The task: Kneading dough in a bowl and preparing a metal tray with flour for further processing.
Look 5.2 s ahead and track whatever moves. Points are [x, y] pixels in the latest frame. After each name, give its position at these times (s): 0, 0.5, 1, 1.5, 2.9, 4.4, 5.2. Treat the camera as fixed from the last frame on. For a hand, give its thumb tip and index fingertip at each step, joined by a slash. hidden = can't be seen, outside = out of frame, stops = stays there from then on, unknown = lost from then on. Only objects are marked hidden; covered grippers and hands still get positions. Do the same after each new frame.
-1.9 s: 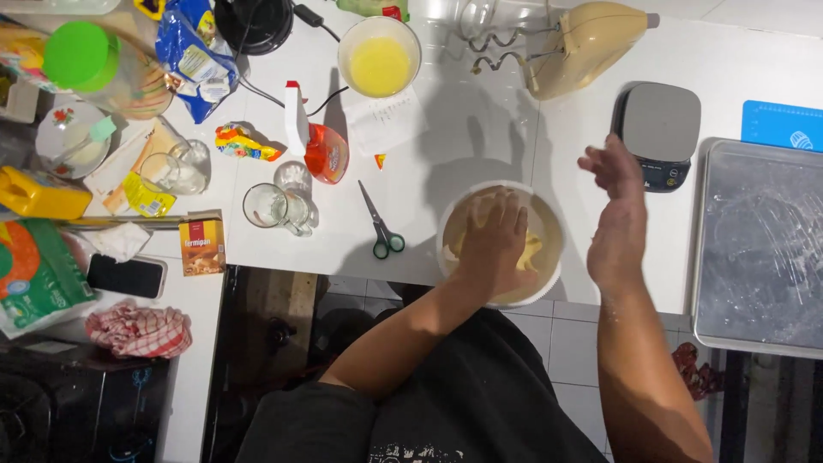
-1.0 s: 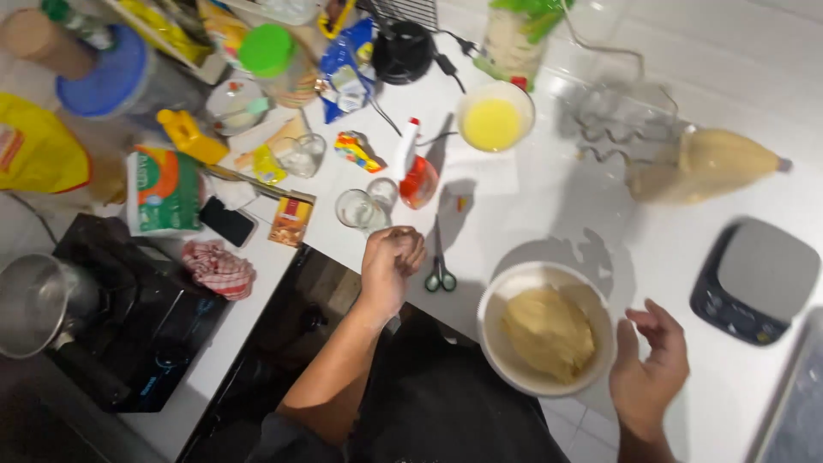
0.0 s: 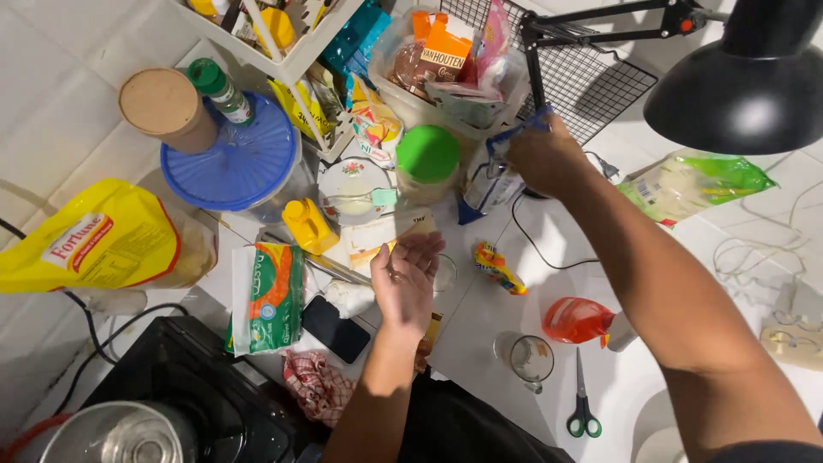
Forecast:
blue and white flour bag: [496, 170] [712, 362] outside outside outside [778, 437] outside
left hand: [383, 248]/[423, 238] [558, 315]/[620, 322] outside outside outside [748, 446]/[713, 430] outside
right hand: [523, 163]/[526, 166] outside outside outside outside outside outside

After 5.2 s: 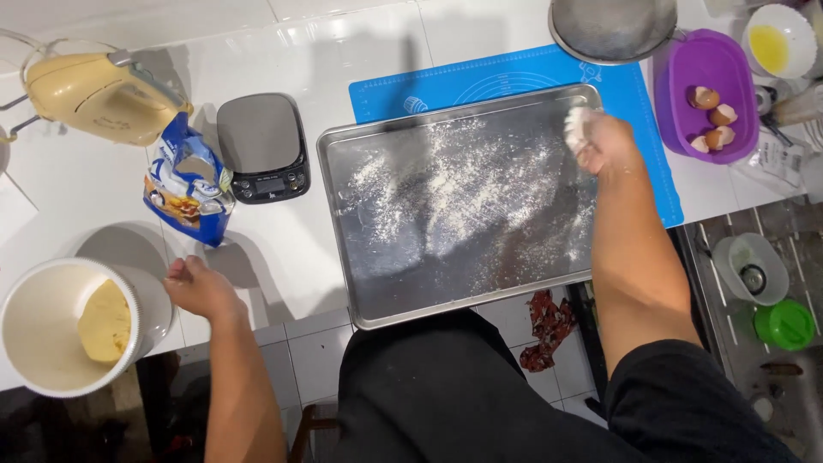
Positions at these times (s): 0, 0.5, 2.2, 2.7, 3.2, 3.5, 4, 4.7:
left hand: [195, 260]/[186, 264] [267, 319]/[260, 316] [609, 256]/[608, 189] [506, 205]/[497, 174] [344, 256]/[329, 219] [51, 322]/[40, 337] [20, 350]/[27, 376] [113, 299]/[122, 297]
right hand: [587, 116]/[589, 120] [405, 231]/[394, 222] [568, 186]/[534, 149] unknown

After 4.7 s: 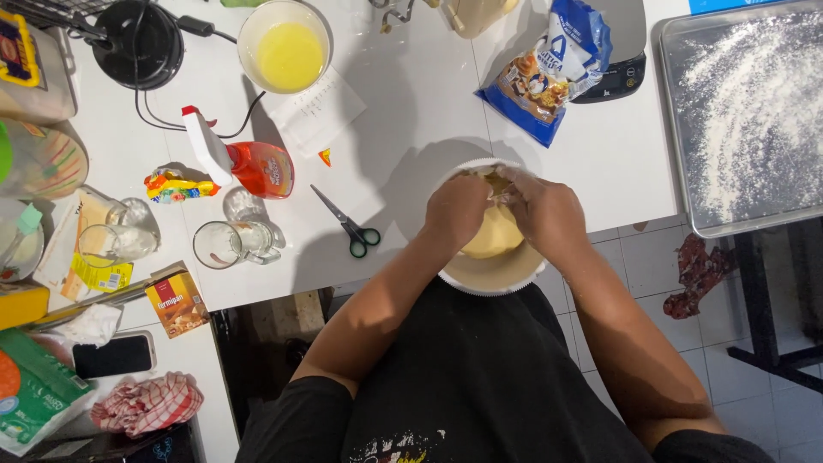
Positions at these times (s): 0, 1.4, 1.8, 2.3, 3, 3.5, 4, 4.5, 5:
white mixing bowl: [492, 229] [492, 229] [492, 229] [492, 229] [492, 229] [492, 229] [518, 240] [729, 198] [648, 193]
lump of yellow dough: [492, 221] [498, 220] [499, 221] [497, 221] [497, 218] [497, 218] [522, 223] [766, 182] [673, 170]
left hand: [484, 201]/[482, 201] [470, 176]/[471, 179] [460, 177]/[460, 180] [451, 171]/[452, 175] [470, 278]/[479, 244] [419, 227]/[402, 209] [456, 240]/[446, 253] [662, 190]/[646, 195] [581, 228]/[584, 216]
right hand: [506, 199]/[504, 184] [529, 193]/[524, 181] [540, 191]/[533, 180] [553, 193]/[549, 182] [497, 271]/[506, 246] [575, 227]/[595, 207] [577, 231]/[569, 234] [786, 214]/[780, 206] [722, 187]/[693, 174]

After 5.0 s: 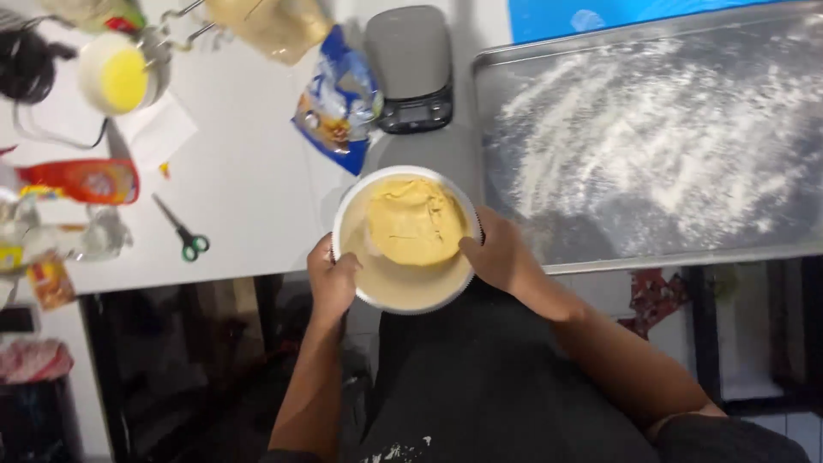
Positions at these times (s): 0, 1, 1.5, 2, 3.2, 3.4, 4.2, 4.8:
white mixing bowl: [408, 239] [701, 198] [658, 170] [558, 315] [557, 297] [561, 295] [546, 282] [552, 280]
lump of yellow dough: [415, 221] [735, 193] [686, 150] [537, 295] [537, 294] [554, 289] [569, 305] [587, 300]
left hand: [353, 265]/[359, 253] [630, 200]/[599, 194] [589, 214]/[578, 219] [498, 326]/[498, 346] [505, 300]/[515, 306] [503, 291]/[515, 294] [489, 279]/[481, 293] [496, 281]/[496, 276]
right hand: [464, 243]/[458, 224] [799, 197]/[692, 190] [819, 80]/[691, 125] [499, 328]/[503, 302] [532, 335]/[508, 255] [541, 364]/[543, 286] [546, 354]/[540, 289] [600, 345]/[577, 333]

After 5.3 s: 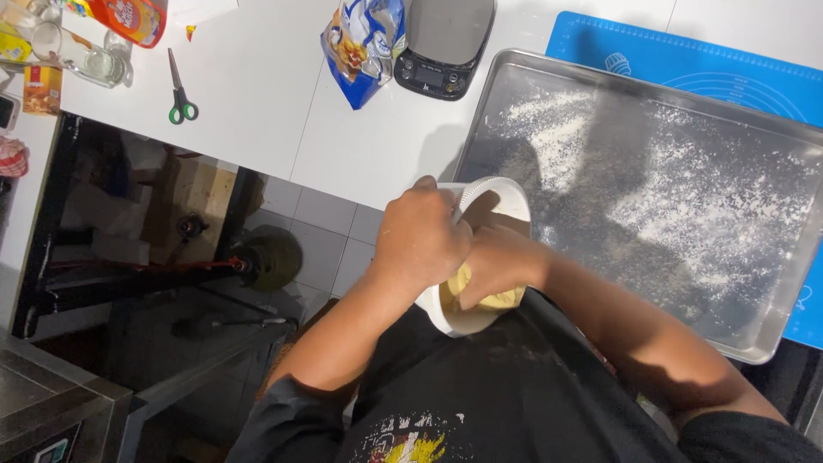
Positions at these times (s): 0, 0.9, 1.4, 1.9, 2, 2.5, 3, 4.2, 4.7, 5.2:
white mixing bowl: [473, 255] [480, 255] [342, 145] [329, 144] stops
lump of yellow dough: [485, 280] [470, 212] [490, 180] [515, 139] [498, 171] [600, 225] [491, 234] [752, 178] [793, 206] outside
left hand: [446, 224]/[442, 216] [415, 215]/[411, 208] [295, 186]/[309, 182] [380, 157]/[488, 156] [426, 124]/[535, 111] [527, 178]/[605, 176] [453, 209]/[507, 198] [704, 220]/[768, 153] outside [601, 200]/[596, 156]
right hand: [462, 308]/[448, 267] [481, 195]/[456, 199] unknown

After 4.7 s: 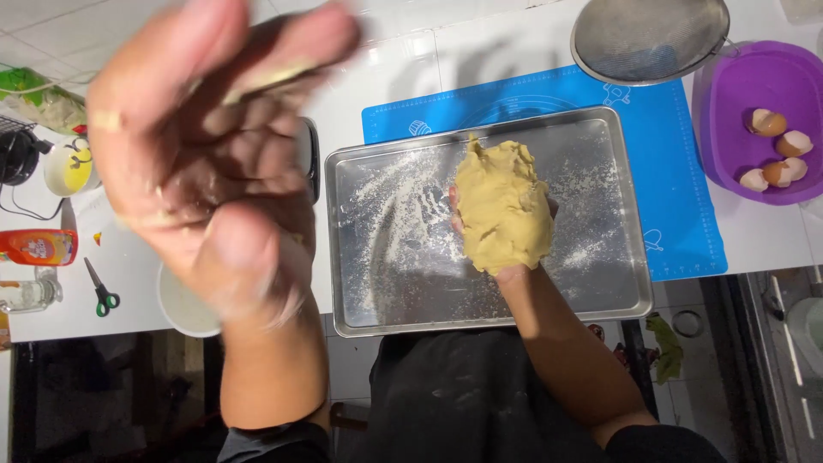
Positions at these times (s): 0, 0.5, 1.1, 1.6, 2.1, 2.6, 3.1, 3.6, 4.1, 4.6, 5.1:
lump of yellow dough: [503, 206] [597, 210] [457, 211] [497, 216] [431, 214] [442, 232] [507, 217] [598, 225] [557, 208] [531, 190] [443, 202]
left hand: [433, 199]/[406, 117] [448, 234]/[431, 201] [406, 182]/[478, 162] [342, 201]/[404, 136] [374, 188]/[425, 146] [437, 213]/[434, 152] [539, 262]/[571, 249] [426, 230]/[405, 202] [586, 253]/[575, 176] [378, 187]/[409, 133] [391, 157]/[436, 143]
right hand: [533, 214]/[498, 170] [535, 226]/[540, 165] [515, 289]/[509, 187] [540, 162]/[489, 154] [415, 303]/[422, 199] [611, 269]/[588, 141] [581, 196]/[504, 177] [637, 196]/[564, 169] [601, 190]/[545, 150] [585, 144]/[547, 98] [461, 264]/[458, 149]

